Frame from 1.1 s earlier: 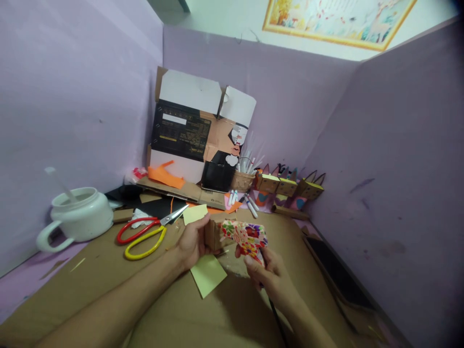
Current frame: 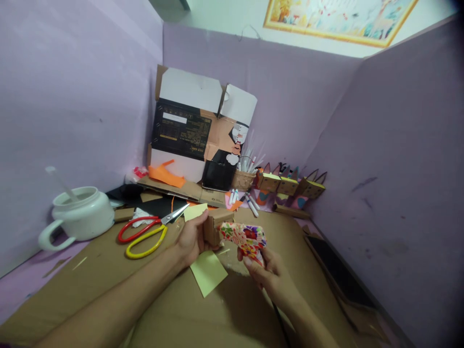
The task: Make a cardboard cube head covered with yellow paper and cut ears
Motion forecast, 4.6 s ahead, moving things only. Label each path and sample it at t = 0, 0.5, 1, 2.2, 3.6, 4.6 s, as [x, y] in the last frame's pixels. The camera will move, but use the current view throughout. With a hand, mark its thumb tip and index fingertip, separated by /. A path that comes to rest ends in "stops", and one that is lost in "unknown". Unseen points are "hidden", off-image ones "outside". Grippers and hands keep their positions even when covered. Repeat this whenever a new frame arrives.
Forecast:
floral-patterned hot glue gun: [245, 237] [243, 240] [242, 242] [251, 235] [252, 235] [259, 231]
right hand: [243, 257]/[240, 255] [241, 260]/[242, 260] [239, 263]/[240, 262] [248, 255]/[239, 244] [249, 254]/[244, 253] [254, 247]/[251, 247]

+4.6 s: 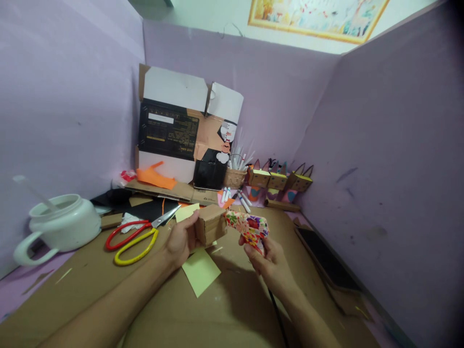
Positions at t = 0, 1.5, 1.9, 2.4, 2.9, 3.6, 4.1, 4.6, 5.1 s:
small cardboard cube: [211, 225] [210, 226] [210, 226] [207, 222] [204, 219] [201, 215] [205, 219] stops
floral-patterned hot glue gun: [249, 227] [251, 225] [250, 226] [248, 229] [246, 230] [244, 231] [235, 239] [229, 244] [231, 241]
left hand: [200, 211]/[212, 209] [197, 211]/[212, 215] [196, 209]/[212, 214] [193, 207]/[210, 211] [191, 205]/[207, 209] [186, 202]/[203, 206] [191, 205]/[207, 207] stops
right hand: [244, 243]/[242, 244] [247, 242]/[244, 242] [246, 243]/[245, 244] [244, 246]/[243, 246] [242, 247]/[243, 250] [241, 249]/[243, 252] [233, 260]/[233, 261] [227, 266]/[225, 263] [229, 264]/[229, 263]

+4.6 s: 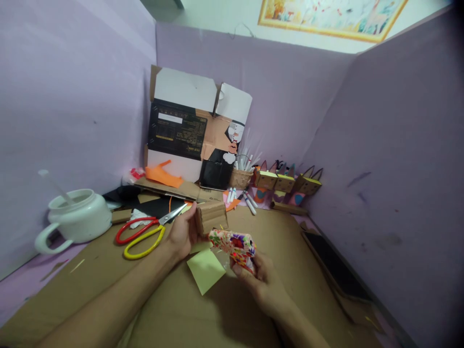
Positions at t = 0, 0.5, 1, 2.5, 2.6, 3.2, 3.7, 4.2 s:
small cardboard cube: [211, 218] [210, 218] [209, 216] [219, 233] [222, 236] [226, 236] [240, 229] [238, 231]
floral-patterned hot glue gun: [236, 244] [238, 241] [242, 239] [260, 222] [257, 220] stops
left hand: [198, 204]/[213, 205] [197, 203]/[212, 205] [196, 203]/[211, 205] [209, 214]/[226, 227] [212, 217]/[229, 231] [217, 219]/[236, 233] [202, 256]/[206, 247] [199, 252]/[200, 256]
right hand: [233, 265]/[231, 263] [235, 264]/[235, 263] [240, 258]/[240, 258] [261, 223]/[261, 231] [257, 220]/[260, 231] [232, 261]/[239, 216] [245, 241]/[255, 215] [242, 244]/[252, 216]

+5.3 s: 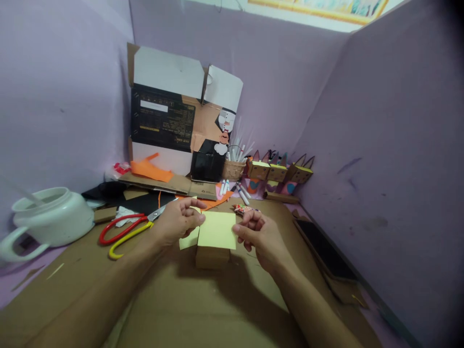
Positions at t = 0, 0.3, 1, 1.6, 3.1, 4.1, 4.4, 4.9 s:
small cardboard cube: [213, 251] [213, 251] [213, 251] [213, 251] [218, 237] [222, 231] [223, 234] [217, 236]
yellow paper square: [218, 230] [215, 240] [212, 241] [213, 240] [218, 230] [221, 240] [222, 241] [219, 222]
left hand: [210, 218]/[205, 210] [207, 226]/[204, 220] [205, 225]/[203, 223] [196, 267]/[203, 232] [205, 224]/[209, 210] [213, 246]/[211, 218] [217, 252]/[213, 217] [211, 243]/[217, 223]
right hand: [231, 228]/[243, 225] [226, 234]/[231, 230] [226, 232]/[228, 231] [217, 270]/[222, 226] [221, 256]/[232, 211] [244, 229]/[239, 228] [241, 233]/[239, 229] [245, 239]/[239, 235]

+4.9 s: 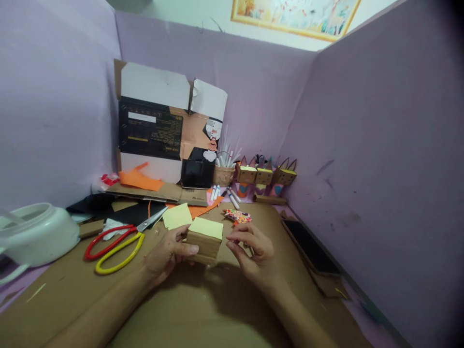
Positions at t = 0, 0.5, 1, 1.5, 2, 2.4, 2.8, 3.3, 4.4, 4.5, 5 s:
small cardboard cube: [204, 242] [206, 243] [208, 244] [209, 245] [208, 245] [212, 241] [214, 245] [213, 247] [222, 245] [220, 244] [213, 250]
yellow paper square: [207, 228] [208, 230] [210, 231] [210, 232] [210, 231] [214, 240] [216, 245] [215, 246] [221, 248] [218, 251] [213, 259]
left hand: [199, 249]/[206, 229] [201, 254]/[207, 224] [203, 255]/[208, 225] [203, 257]/[209, 226] [203, 258]/[207, 222] [210, 262]/[205, 223] [210, 266]/[208, 225] [210, 268]/[209, 228] [200, 230]/[198, 214] [201, 226]/[199, 213] [196, 229]/[206, 224]
right hand: [231, 242]/[225, 239] [229, 245]/[222, 243] [232, 245]/[224, 246] [232, 246]/[224, 247] [234, 247]/[225, 241] [234, 226]/[233, 233] [232, 229]/[234, 236] [232, 231]/[234, 238] [216, 239]/[227, 223] [215, 240]/[226, 224] [224, 236]/[217, 228]

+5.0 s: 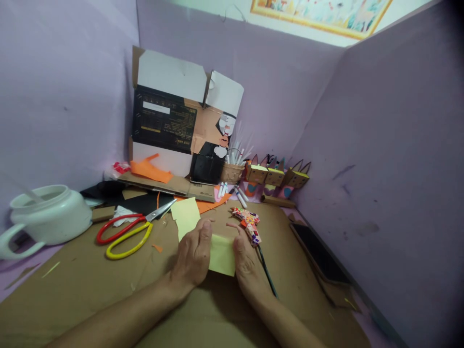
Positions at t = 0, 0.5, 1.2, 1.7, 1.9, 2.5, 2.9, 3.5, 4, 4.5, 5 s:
small cardboard cube: [223, 246] [220, 245] [221, 244] [216, 247] [222, 241] [214, 243] [222, 247] [223, 244] [221, 245] [220, 237] [218, 237]
yellow paper square: [222, 255] [220, 248] [221, 242] [216, 235] [223, 229] [215, 240] [222, 252] [223, 253] [220, 252] [221, 231] [218, 234]
left hand: [206, 223]/[215, 219] [200, 221]/[209, 220] [206, 215]/[213, 231] [200, 211]/[213, 229] [191, 205]/[204, 218] [218, 242]/[210, 220] [225, 254]/[217, 219] [220, 235]/[219, 219] [215, 225]/[217, 220] [223, 234]/[217, 220] [214, 223]/[213, 223]

